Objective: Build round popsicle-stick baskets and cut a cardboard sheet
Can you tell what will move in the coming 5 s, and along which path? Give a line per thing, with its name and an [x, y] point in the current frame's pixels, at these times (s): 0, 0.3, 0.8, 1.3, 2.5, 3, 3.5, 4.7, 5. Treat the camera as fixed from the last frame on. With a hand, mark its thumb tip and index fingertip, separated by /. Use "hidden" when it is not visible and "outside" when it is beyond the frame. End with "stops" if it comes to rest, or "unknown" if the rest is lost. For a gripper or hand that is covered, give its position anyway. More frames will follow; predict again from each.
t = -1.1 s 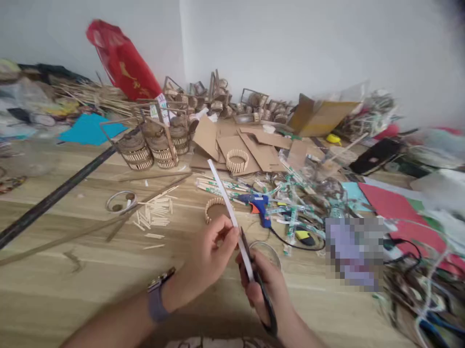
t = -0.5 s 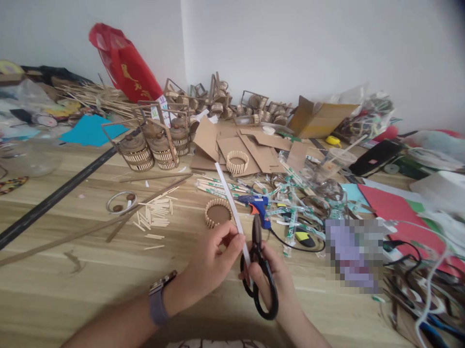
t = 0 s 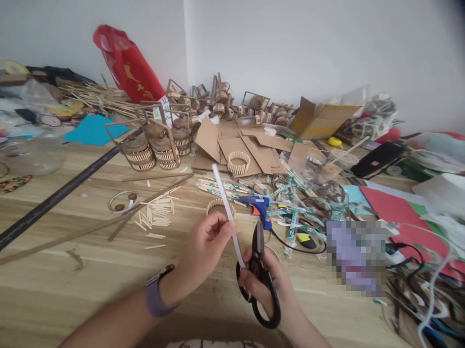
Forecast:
thin cardboard strip with tape: [230, 215] [223, 219] [238, 239] [242, 253] [237, 240] [236, 237] [241, 251] [237, 245] [234, 245]
left hand: [234, 221]/[229, 234] [221, 207]/[220, 220] [241, 220]/[233, 233] [243, 220]/[232, 234] [239, 222]/[231, 235] [240, 221]/[232, 236] [243, 226]/[234, 240] [236, 216]/[232, 239] [235, 215]/[230, 225]
right hand: [232, 271]/[244, 265] [232, 278]/[237, 275] [255, 269]/[230, 256] [259, 269]/[231, 261] [249, 270]/[230, 271] [247, 270]/[232, 269] [247, 271]/[232, 267] [251, 268]/[236, 268] [249, 270]/[236, 271]

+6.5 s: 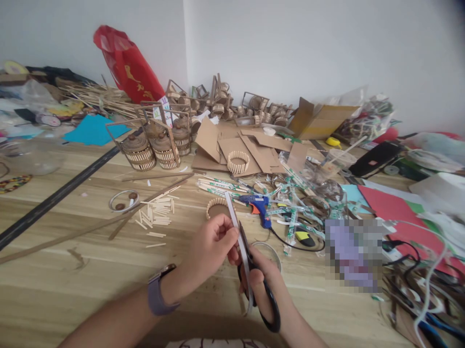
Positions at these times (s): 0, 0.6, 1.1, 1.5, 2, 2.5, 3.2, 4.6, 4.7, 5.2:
black scissors: [254, 272] [256, 271] [257, 271] [253, 271] [253, 273] [255, 273] [259, 273] [257, 272] [257, 272] [261, 265]
thin cardboard strip with tape: [243, 251] [244, 252] [248, 253] [244, 260] [245, 263] [249, 272] [253, 274] [252, 286] [252, 287] [226, 267]
left hand: [241, 228]/[236, 237] [243, 233]/[237, 241] [239, 222]/[233, 235] [235, 221]/[229, 235] [238, 225]/[232, 238] [242, 232]/[235, 245] [246, 232]/[237, 249] [241, 231]/[233, 243] [243, 233]/[235, 246] [235, 222]/[230, 220]
right hand: [253, 270]/[234, 265] [255, 269]/[234, 267] [259, 272]/[239, 268] [247, 272]/[233, 269] [252, 274]/[236, 269] [255, 275]/[237, 271] [261, 271]/[239, 266] [255, 271]/[239, 271] [256, 271]/[239, 271] [245, 254]/[243, 257]

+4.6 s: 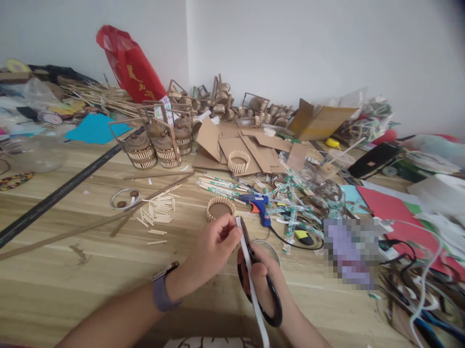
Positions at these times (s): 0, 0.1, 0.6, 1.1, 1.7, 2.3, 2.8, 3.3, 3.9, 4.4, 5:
black scissors: [256, 268] [257, 268] [261, 260] [259, 262] [257, 264] [255, 265] [255, 265] [254, 265] [265, 213] [263, 207] [263, 207]
thin cardboard strip with tape: [251, 281] [252, 282] [226, 262] [235, 224] [236, 228] [238, 229] [238, 230] [238, 231] [217, 278] [249, 263] [242, 250]
left hand: [241, 228]/[233, 240] [243, 230]/[235, 242] [236, 219]/[231, 217] [235, 223]/[233, 234] [235, 228]/[233, 242] [236, 228]/[232, 244] [235, 229]/[234, 244] [235, 230]/[232, 246] [233, 218]/[229, 227] [233, 215]/[228, 224] [238, 244]/[233, 256]
right hand: [255, 267]/[239, 268] [256, 267]/[239, 268] [245, 251]/[242, 254] [252, 264]/[241, 257] [252, 265]/[241, 262] [262, 273]/[239, 261] [262, 273]/[237, 264] [259, 270]/[236, 265] [269, 215]/[262, 201] [231, 230]/[233, 241] [251, 255]/[250, 261]

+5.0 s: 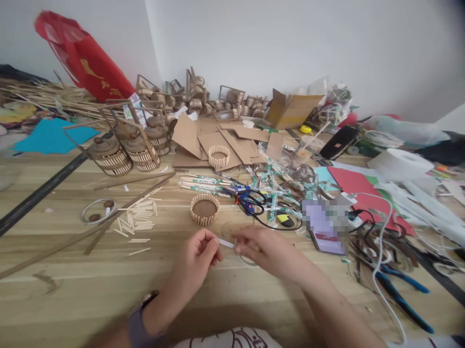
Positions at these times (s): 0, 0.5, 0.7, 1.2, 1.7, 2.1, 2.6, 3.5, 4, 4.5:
thin cardboard strip with tape: [227, 244] [223, 244] [230, 238] [223, 245] [223, 246] [223, 245] [231, 250] [268, 244] [267, 243] [226, 239]
white tape backing paper: hidden hidden hidden hidden hidden hidden [235, 252] [236, 252] [236, 244] [235, 238]
left hand: [222, 239]/[219, 252] [218, 245]/[220, 251] [215, 238]/[218, 243] [221, 247]/[220, 252] [223, 245]/[222, 251] [222, 245]/[222, 252] [219, 242]/[221, 251] [218, 248]/[221, 255] [217, 248]/[223, 255] [215, 236]/[216, 244]
right hand: [236, 247]/[236, 253] [227, 240]/[231, 252] [227, 234]/[232, 246] [222, 242]/[228, 254] [221, 241]/[228, 254] [223, 241]/[229, 254] [225, 243]/[223, 246] [227, 243]/[224, 249] [226, 242]/[225, 249] [240, 233]/[241, 243]

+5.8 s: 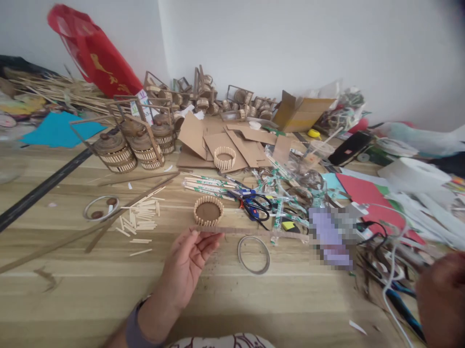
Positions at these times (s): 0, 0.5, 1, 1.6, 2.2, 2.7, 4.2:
thin cardboard strip with tape: [243, 232] [239, 239] [237, 239] [228, 226] [230, 234] [270, 225] [270, 267]
round popsicle-stick basket: [209, 212] [209, 212] [209, 212] [209, 212] [207, 213] [217, 225] [198, 235]
left hand: [204, 228]/[204, 231] [206, 234]/[205, 235] [209, 232]/[209, 235] [195, 226]/[193, 225] [178, 214]/[176, 210] [217, 250]/[192, 190] [171, 225]/[197, 219]

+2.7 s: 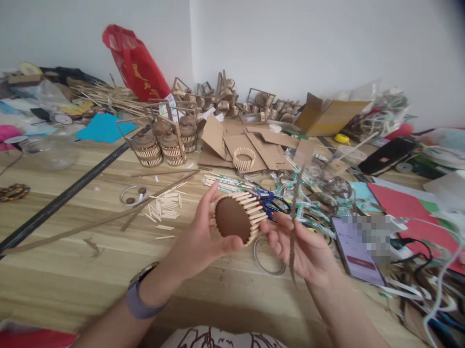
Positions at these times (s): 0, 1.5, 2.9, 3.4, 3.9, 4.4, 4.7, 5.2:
thin cardboard strip with tape: [294, 222] [291, 264] [303, 269] [249, 248] [237, 247] stops
round popsicle-stick basket: [238, 218] [219, 227] [213, 215] [217, 212] stops
left hand: [240, 239]/[216, 185] [198, 212]/[219, 211] [198, 210]/[205, 196] [201, 213]/[206, 195] [215, 232]/[206, 194] [217, 228]/[206, 194] [217, 225]/[207, 194] [214, 225]/[207, 195]
right hand: [291, 222]/[288, 228] [297, 229]/[291, 241] [286, 251]/[289, 262] [254, 255]/[263, 269] [245, 257]/[254, 269] [245, 255]/[250, 270] stops

